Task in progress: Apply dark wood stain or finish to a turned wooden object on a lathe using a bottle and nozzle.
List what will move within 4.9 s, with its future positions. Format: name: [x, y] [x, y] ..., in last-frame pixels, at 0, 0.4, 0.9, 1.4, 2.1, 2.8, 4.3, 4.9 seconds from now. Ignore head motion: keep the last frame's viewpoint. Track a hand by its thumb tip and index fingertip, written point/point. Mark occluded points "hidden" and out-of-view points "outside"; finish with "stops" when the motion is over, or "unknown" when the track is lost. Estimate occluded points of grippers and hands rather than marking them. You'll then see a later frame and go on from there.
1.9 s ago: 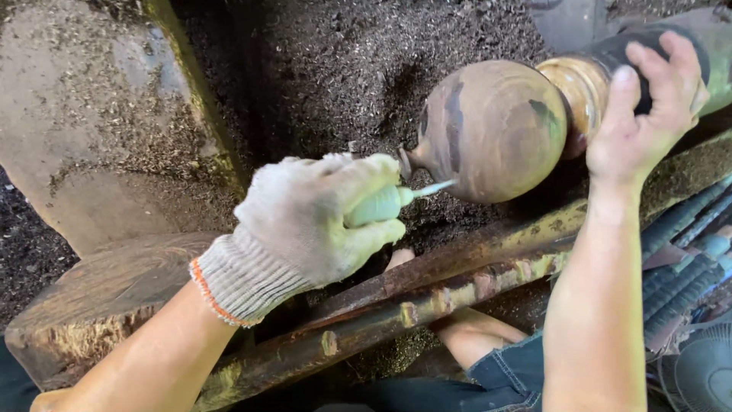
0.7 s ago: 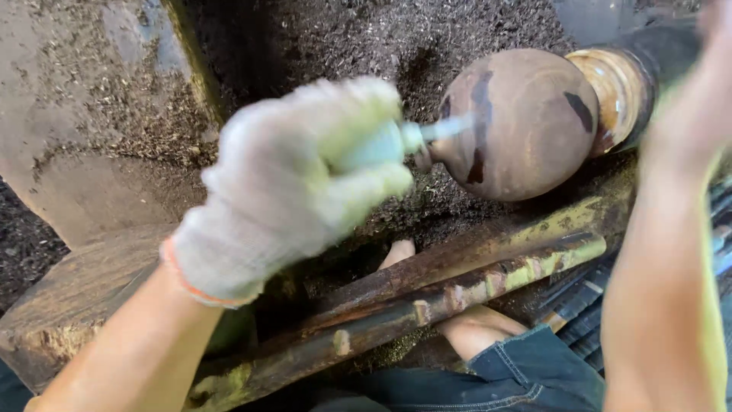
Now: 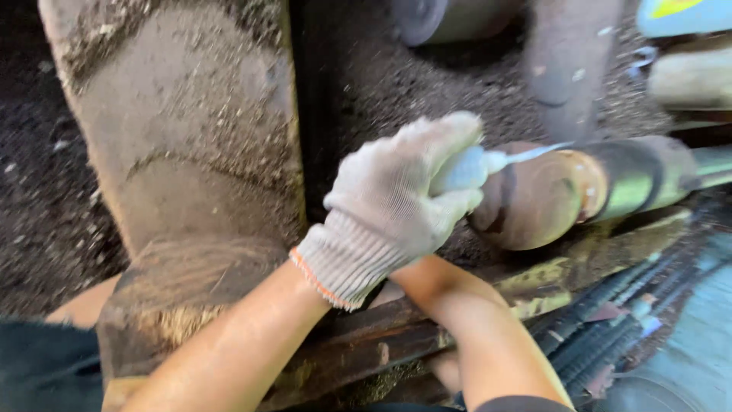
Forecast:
small plastic squeeze bottle with nozzle: [463, 171] [465, 148] [463, 158] [475, 172] [473, 177] [469, 232] [472, 215] [461, 216]
left hand: [477, 194]/[474, 117] [489, 177]/[475, 102] [493, 189]/[475, 106] [500, 197]/[484, 116] [499, 212]/[485, 133] [476, 254]/[462, 224] [483, 239]/[486, 189] [479, 241]/[484, 184]
right hand: [360, 247]/[348, 225] [390, 256]/[370, 231] [490, 201]/[492, 207] [492, 212]/[487, 202] [522, 159]/[536, 126] [554, 242]/[615, 200] [568, 179]/[574, 155] [513, 132]/[501, 138]

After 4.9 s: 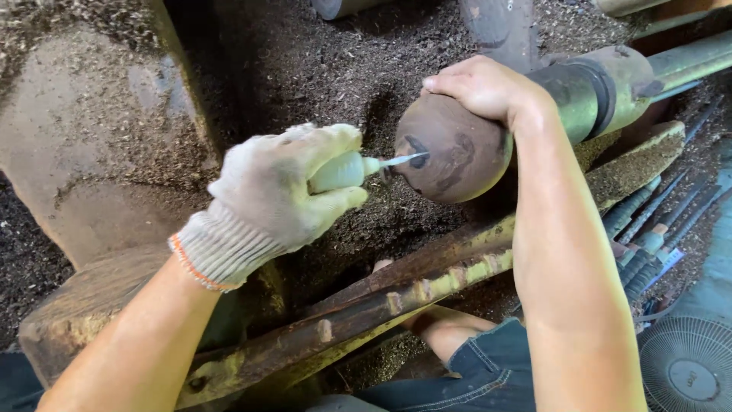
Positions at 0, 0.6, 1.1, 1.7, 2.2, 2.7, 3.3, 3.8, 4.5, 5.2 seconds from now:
small plastic squeeze bottle with nozzle: [339, 173] [415, 185] [431, 203] [421, 211] [422, 217] [452, 211] [379, 223] [388, 254] [449, 247] [473, 246]
round turned wooden vase: [453, 147] [446, 143] [446, 143] [444, 145] [432, 141] [438, 145] [478, 153] [478, 153] [478, 153] [404, 146]
left hand: [364, 195]/[355, 136] [438, 201]/[424, 148] [449, 212]/[437, 164] [439, 217]/[420, 174] [439, 222]/[424, 181] [467, 215]/[455, 171] [396, 215]/[376, 179] [403, 251]/[378, 209] [459, 246]/[447, 211] [480, 246]/[473, 210]
right hand: [428, 83]/[425, 94] [630, 137]/[620, 131] [614, 114]/[606, 101] [499, 70]/[505, 67] [487, 65]/[498, 70] [514, 81]/[508, 90] [497, 215]/[510, 211] [482, 219]/[496, 212] [522, 200]/[537, 206] [493, 74]/[495, 67]

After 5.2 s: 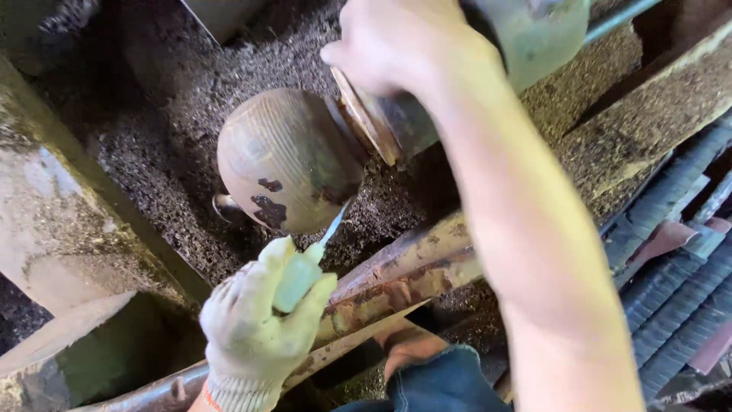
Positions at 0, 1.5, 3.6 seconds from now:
small plastic squeeze bottle with nozzle: [296, 282] [167, 287] outside
round turned wooden vase: [289, 161] [301, 171] [461, 134]
left hand: [328, 276]/[286, 240] [205, 280]/[155, 259] unknown
right hand: [333, 52]/[350, 36] [346, 39]/[362, 48] outside

